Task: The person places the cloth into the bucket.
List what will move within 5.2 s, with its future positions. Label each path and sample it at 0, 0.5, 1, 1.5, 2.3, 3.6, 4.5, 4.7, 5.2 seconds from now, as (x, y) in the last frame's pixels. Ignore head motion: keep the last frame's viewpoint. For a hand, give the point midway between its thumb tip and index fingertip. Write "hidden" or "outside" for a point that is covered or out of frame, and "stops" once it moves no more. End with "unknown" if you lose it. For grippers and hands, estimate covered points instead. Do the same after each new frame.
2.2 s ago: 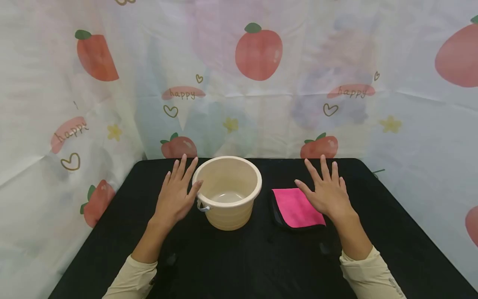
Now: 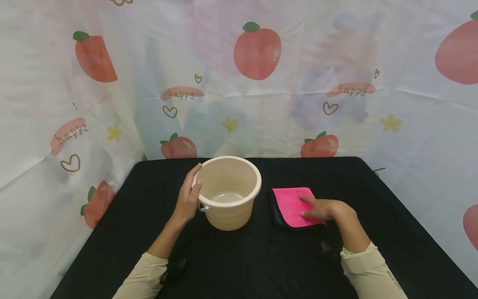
pink cloth with black trim: (297, 207) (295, 207) (294, 206) (295, 206) (293, 200) (310, 165) (305, 154) (301, 153) (287, 156)
right hand: (307, 206) (306, 204) (304, 198) (304, 195) (303, 185) (329, 153) (332, 145) (328, 145) (315, 150)

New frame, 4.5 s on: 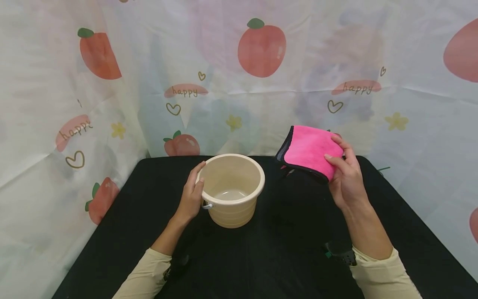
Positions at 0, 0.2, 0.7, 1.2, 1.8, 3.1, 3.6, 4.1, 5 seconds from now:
pink cloth with black trim: (309, 152) (306, 151) (291, 154) (287, 151) (282, 154) (271, 168) (268, 171) (266, 174) (263, 174)
right hand: (337, 144) (333, 144) (320, 149) (318, 150) (311, 153) (293, 161) (290, 163) (287, 167) (285, 169)

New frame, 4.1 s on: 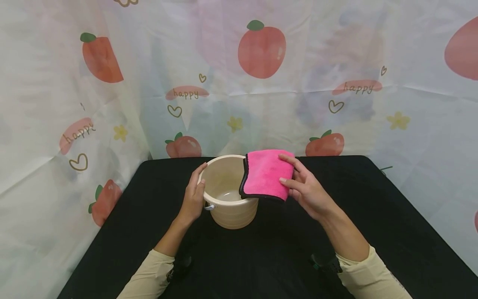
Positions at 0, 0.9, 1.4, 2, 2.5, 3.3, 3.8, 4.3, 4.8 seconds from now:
pink cloth with black trim: (267, 174) (264, 175) (262, 175) (261, 175) (260, 175) (254, 176) stops
right hand: (288, 167) (286, 170) (283, 171) (282, 172) (282, 170) (277, 175) stops

